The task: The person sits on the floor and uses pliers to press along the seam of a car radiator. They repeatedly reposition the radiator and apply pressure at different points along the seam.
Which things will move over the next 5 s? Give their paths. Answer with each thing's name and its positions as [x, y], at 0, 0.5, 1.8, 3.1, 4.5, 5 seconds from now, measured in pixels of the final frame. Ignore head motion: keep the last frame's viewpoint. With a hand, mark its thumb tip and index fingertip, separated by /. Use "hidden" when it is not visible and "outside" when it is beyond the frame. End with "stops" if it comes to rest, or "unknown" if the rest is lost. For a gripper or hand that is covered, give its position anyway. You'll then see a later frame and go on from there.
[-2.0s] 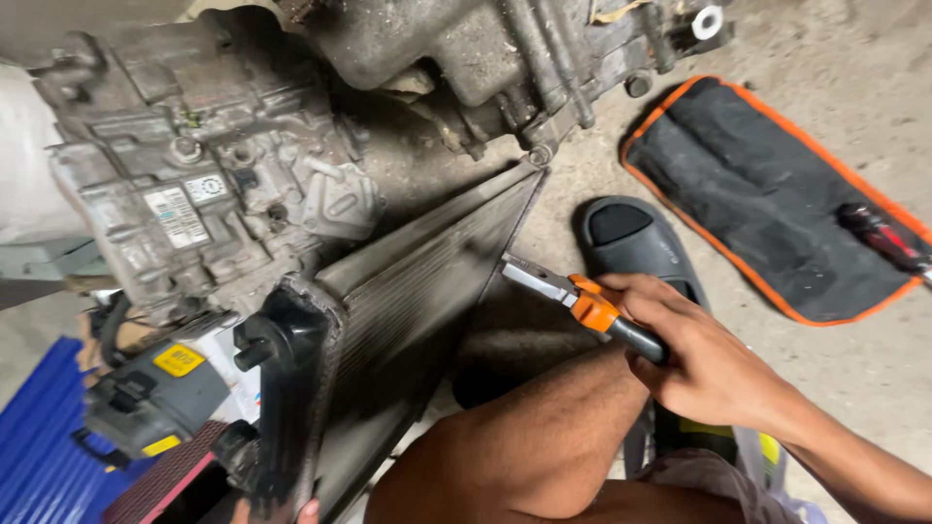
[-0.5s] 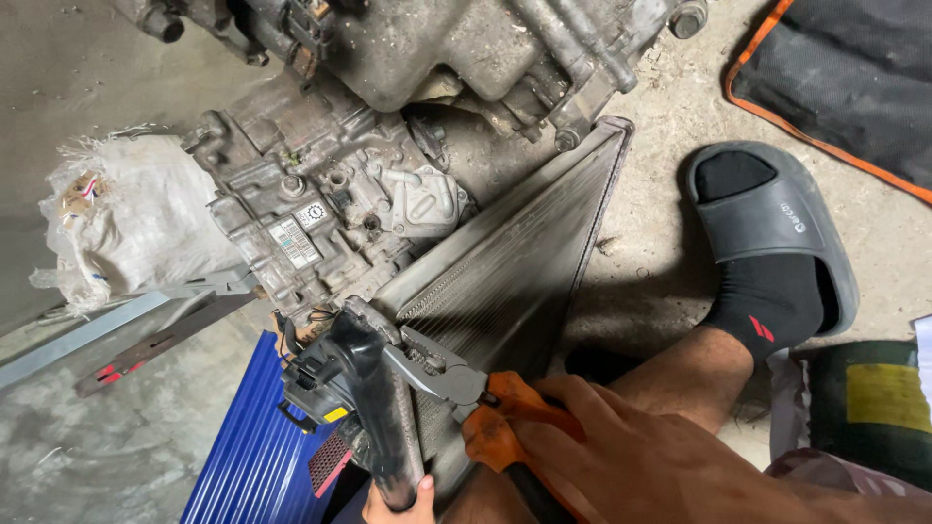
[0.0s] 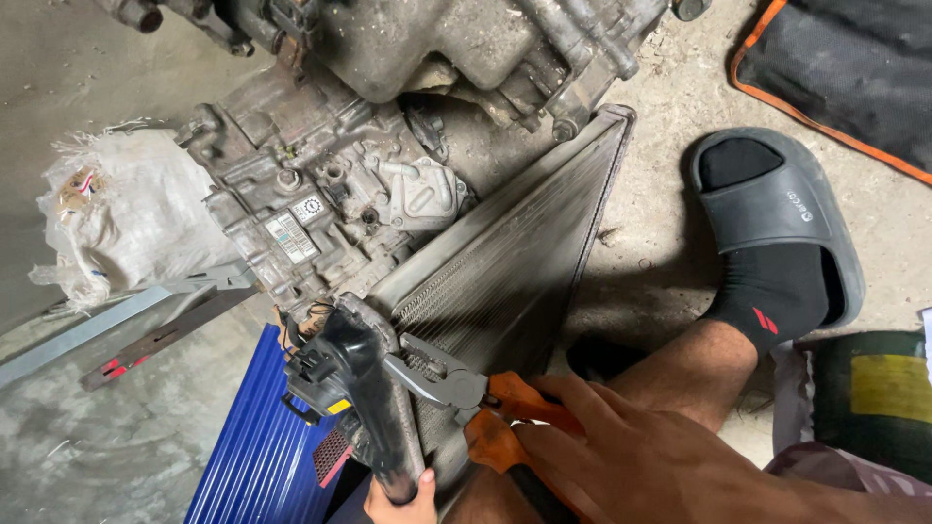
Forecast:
car radiator with black plastic tank: [466, 306] [475, 293] [464, 267] [459, 276] [486, 299] [554, 324]
orange and black handled pliers: [489, 410] [513, 412] [515, 384] [479, 420] [728, 357] [698, 405]
left hand: [430, 463]/[393, 447] [432, 450]/[395, 429] [427, 433]/[398, 426] [424, 437]/[396, 428] [453, 432]/[419, 417] [515, 421]/[471, 390]
right hand: [591, 486]/[526, 404] [618, 474]/[546, 389] [577, 481]/[525, 375] [539, 522]/[501, 430] [733, 459]/[704, 339] [634, 435]/[600, 356]

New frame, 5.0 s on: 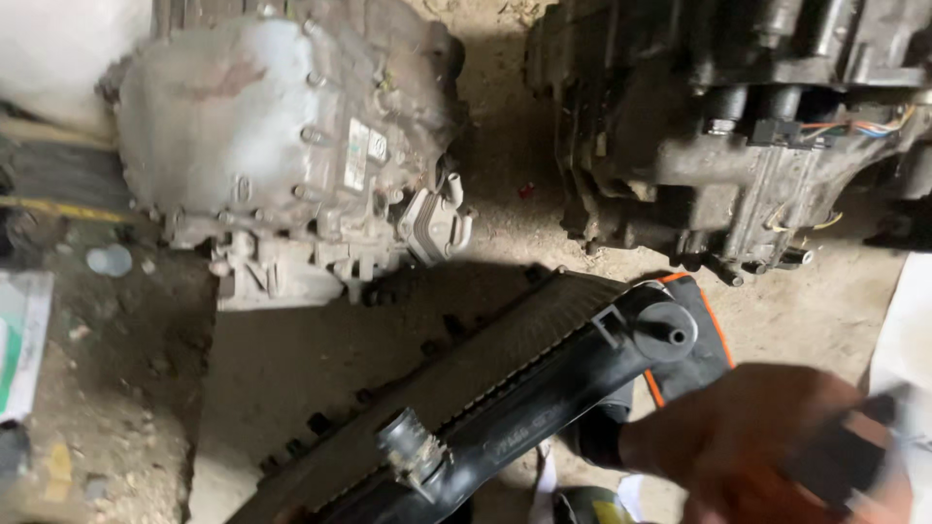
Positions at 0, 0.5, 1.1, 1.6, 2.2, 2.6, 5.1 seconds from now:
car radiator with black plastic tank: [466, 415] outside outside outside outside outside outside
orange and black handled pliers: [845, 454] [761, 395] [620, 375] [580, 354] [442, 244] [397, 286] [451, 146]
left hand: [357, 520]/[315, 465] outside/[266, 481] outside outside outside outside outside
right hand: [711, 495]/[707, 431] [732, 488]/[721, 415] [637, 437]/[619, 419] [629, 407]/[589, 375] [453, 310]/[466, 259] [428, 358]/[436, 323] [418, 116]/[393, 70]

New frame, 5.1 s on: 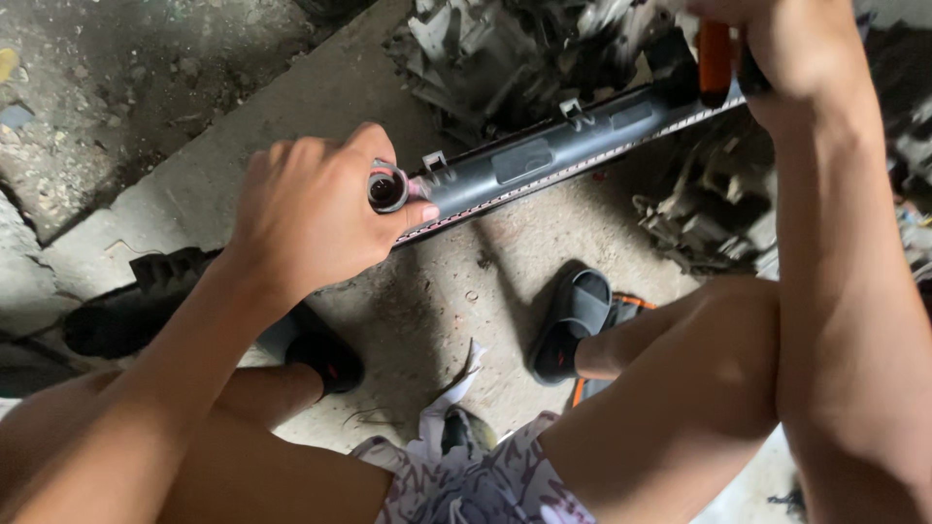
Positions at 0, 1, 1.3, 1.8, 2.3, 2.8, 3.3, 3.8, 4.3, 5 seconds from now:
car radiator with black plastic tank: [419, 201] [424, 213] [431, 228] [434, 235] [431, 240] [437, 242] [435, 248] [436, 250] [436, 253] [432, 244]
orange and black handled pliers: [719, 44] [599, 272] [615, 269] [633, 268] [634, 272] [640, 274] [633, 274] [636, 282] [635, 284] [618, 279]
left hand: [429, 213]/[380, 180] [434, 250]/[402, 166] [435, 263]/[405, 182] [440, 268]/[404, 190] [418, 285]/[392, 188] [404, 290]/[390, 206] [403, 288]/[392, 210] [406, 294]/[396, 212] [400, 301]/[391, 218] [401, 286]/[387, 207]
right hand: [729, 4]/outside [612, 359]/[585, 298] [611, 341]/[603, 272] [625, 324]/[616, 269] [638, 337]/[612, 287] [643, 340]/[618, 309] [635, 342]/[605, 287] [642, 352]/[618, 283] [635, 349]/[611, 284] [622, 356]/[599, 273]

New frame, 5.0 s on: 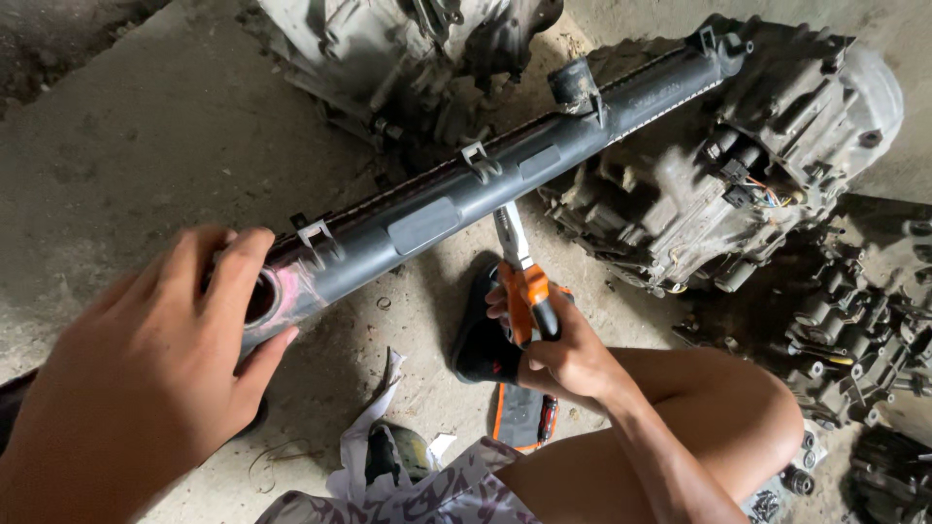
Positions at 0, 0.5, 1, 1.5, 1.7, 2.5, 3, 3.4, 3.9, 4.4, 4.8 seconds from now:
orange and black handled pliers: [524, 282] [497, 306] [508, 322] [474, 300] [479, 301] [470, 321] [462, 306] [474, 297] [472, 295] [477, 292] [481, 295]
left hand: [278, 333]/[247, 241] [290, 330]/[238, 231] [379, 391]/[357, 334] [450, 311]/[471, 304] [471, 315]/[487, 303] [508, 344]/[474, 311] [500, 313]/[475, 289] [510, 305]/[482, 290] [510, 300]/[481, 289] [512, 296]/[485, 286] [523, 307]/[484, 286]
right hand: [534, 360]/[506, 277] [517, 388]/[474, 329] [494, 402]/[469, 343] [484, 381]/[465, 354] [488, 385]/[473, 334] [487, 404]/[468, 346] [479, 400]/[467, 363] [488, 391]/[477, 368] [484, 379]/[482, 364] [486, 373]/[482, 351] [480, 372]/[480, 332]

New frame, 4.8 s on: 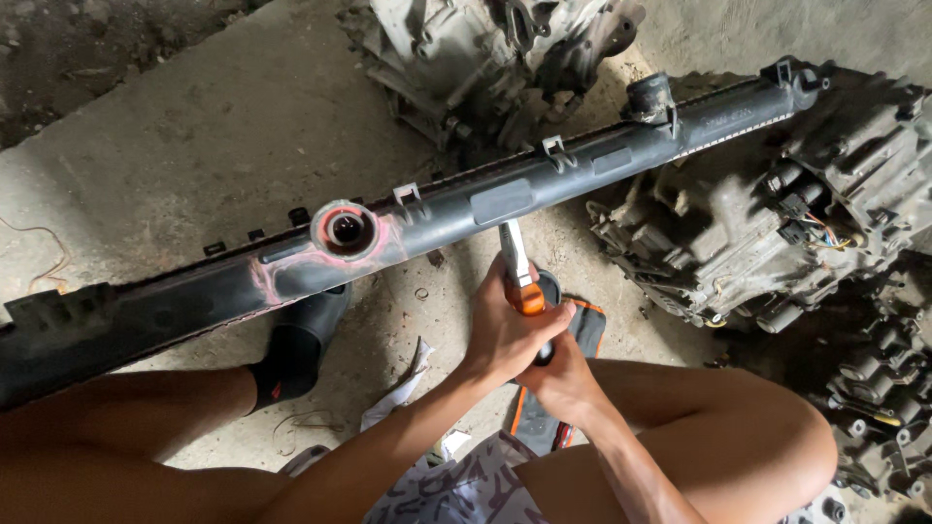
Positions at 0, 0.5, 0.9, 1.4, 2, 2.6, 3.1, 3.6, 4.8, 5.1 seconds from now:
orange and black handled pliers: [526, 294] [526, 294] [525, 294] [516, 294] [515, 295] [514, 295] [514, 295] [507, 296] [523, 323] [516, 307]
left hand: [569, 307]/[534, 283] [550, 307]/[532, 284] [550, 307]/[529, 284] [544, 307]/[524, 278] [543, 307]/[523, 278] [544, 307]/[521, 278] [544, 304]/[524, 280] [531, 307]/[517, 277] [551, 344]/[539, 313] [544, 325]/[526, 302]
right hand: [512, 370]/[517, 332] [517, 370]/[525, 333] [512, 374]/[519, 341] [507, 373]/[514, 340] [505, 372]/[512, 336] [507, 363]/[514, 336] [509, 363]/[513, 338] [501, 373]/[509, 330] [581, 402]/[592, 351] [522, 393]/[527, 339]

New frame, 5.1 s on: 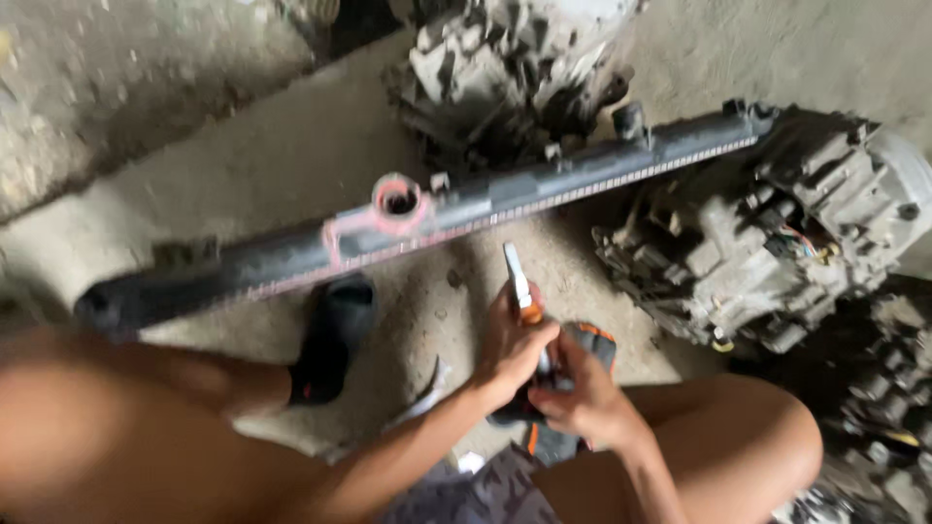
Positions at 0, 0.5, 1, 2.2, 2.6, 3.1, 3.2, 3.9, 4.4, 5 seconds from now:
orange and black handled pliers: [529, 310] [536, 305] [534, 297] [536, 301] [537, 302] [539, 305] [540, 305] [537, 304] [542, 303] [548, 300]
left hand: [554, 324]/[538, 304] [566, 315]/[547, 291] [565, 303]/[541, 283] [570, 305]/[533, 280] [578, 329]/[551, 301] [572, 328]/[551, 300] [573, 327]/[552, 302] [570, 310]/[535, 296] [566, 321]/[540, 295] [578, 313]/[548, 288]
right hand: [535, 389]/[539, 343] [526, 365]/[525, 346] [524, 352]/[523, 340] [536, 382]/[542, 347] [529, 380]/[531, 356] [535, 383]/[530, 356] [537, 383]/[534, 355] [532, 383]/[538, 349] [535, 388]/[543, 359] [543, 381]/[544, 347]

